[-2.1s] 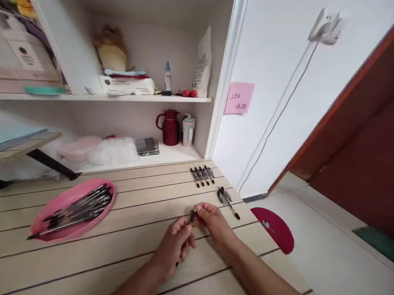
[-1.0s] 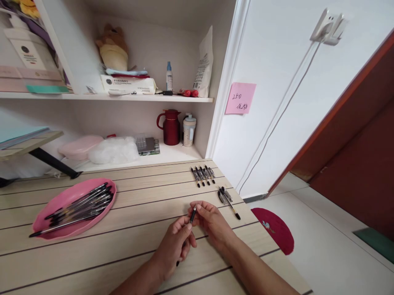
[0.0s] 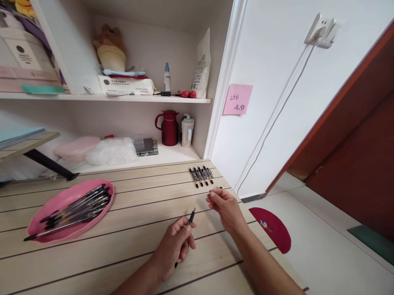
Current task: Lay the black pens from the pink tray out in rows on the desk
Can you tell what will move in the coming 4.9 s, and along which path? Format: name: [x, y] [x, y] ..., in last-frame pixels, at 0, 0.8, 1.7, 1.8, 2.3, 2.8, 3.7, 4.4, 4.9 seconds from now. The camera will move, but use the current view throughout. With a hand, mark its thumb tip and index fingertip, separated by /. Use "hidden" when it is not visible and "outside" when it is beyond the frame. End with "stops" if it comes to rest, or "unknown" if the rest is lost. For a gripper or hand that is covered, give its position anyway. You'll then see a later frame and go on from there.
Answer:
right hand: [212, 193]/[212, 193] [227, 206]/[227, 209] [235, 209]/[238, 212] [237, 210]/[241, 214] [235, 207]/[237, 212] [228, 207]/[233, 207] [229, 196]/[232, 200] stops

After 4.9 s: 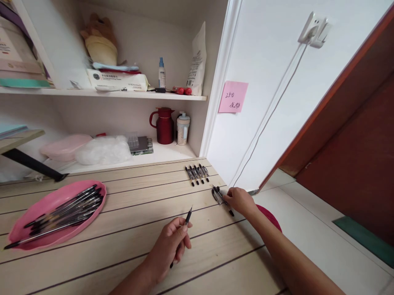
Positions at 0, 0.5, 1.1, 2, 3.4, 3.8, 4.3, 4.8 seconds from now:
black pen with clear barrel: [182, 236] [179, 232] [176, 226] [216, 202] stops
left hand: [188, 225]/[192, 229] [182, 221]/[185, 221] [176, 221]/[176, 217] [174, 217]/[180, 210] [176, 218]/[182, 212] [176, 218]/[182, 211] [169, 210]/[172, 203] [70, 211]/[78, 203]
right hand: [226, 196]/[229, 201] [209, 214]/[212, 225] [190, 246]/[191, 253] [225, 213]/[227, 219] [230, 201]/[231, 204] [230, 201]/[231, 204] [202, 227]/[205, 236] [170, 248]/[173, 253]

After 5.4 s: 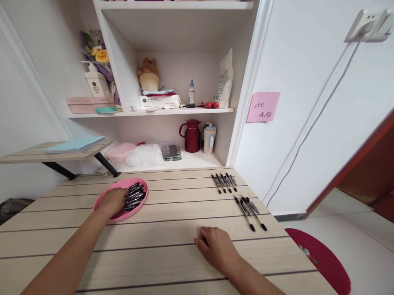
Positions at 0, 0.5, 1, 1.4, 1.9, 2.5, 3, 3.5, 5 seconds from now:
black pen with clear barrel: hidden [203, 231] [214, 235] [214, 238] stops
clear and black pen cap: hidden [209, 208] [219, 209] [239, 192] [234, 204] stops
left hand: [122, 200]/[125, 203] [209, 223]/[208, 223] [220, 229]/[218, 222] [220, 230]/[222, 224] stops
right hand: [201, 239]/[204, 246] [215, 210]/[207, 211] [219, 205]/[216, 214] [238, 194]/[234, 197] [239, 211]/[239, 213] [240, 208]/[242, 212] [243, 209]/[242, 213] [243, 209]/[243, 213] [243, 212]/[245, 215]

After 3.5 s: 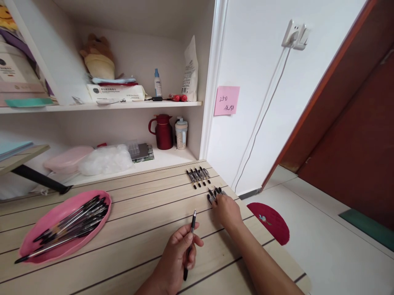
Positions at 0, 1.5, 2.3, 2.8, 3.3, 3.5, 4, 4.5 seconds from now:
right hand: [216, 202]/[216, 206] [216, 206]/[218, 207] [190, 212]/[193, 218] [193, 207]/[190, 212] [197, 206]/[192, 209] [208, 194]/[205, 191] [221, 209]/[220, 212] [219, 210]/[219, 212]

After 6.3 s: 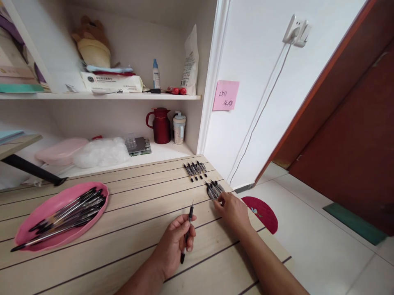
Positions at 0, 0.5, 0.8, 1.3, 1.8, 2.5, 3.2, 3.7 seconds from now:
black pen with clear barrel: [187, 234] [187, 233] [187, 233] [187, 233] [187, 233] [187, 233] [185, 224] [211, 199]
left hand: [191, 221]/[196, 219] [191, 222]/[195, 218] [191, 221]/[195, 218] [191, 222]/[195, 217] [191, 222]/[196, 219] [191, 222]/[196, 219] [184, 218]/[182, 214] [184, 219]/[186, 210]
right hand: [217, 201]/[221, 203] [213, 199]/[217, 186] [214, 198]/[218, 187] [214, 198]/[218, 188] [215, 198]/[218, 189] [218, 200]/[221, 189] [195, 237]/[195, 241] [218, 207]/[215, 209]

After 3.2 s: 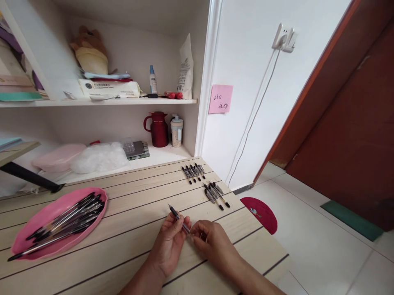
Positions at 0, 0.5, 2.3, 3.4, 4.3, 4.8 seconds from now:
black pen with clear barrel: [184, 225] [210, 200] stops
clear and black pen cap: hidden hidden hidden [179, 204] [179, 172] [180, 174]
right hand: [195, 239]/[195, 242] [216, 208]/[215, 210] [213, 216]/[212, 220] [180, 195]/[176, 200] [182, 177]/[181, 174] [185, 172]/[185, 172]

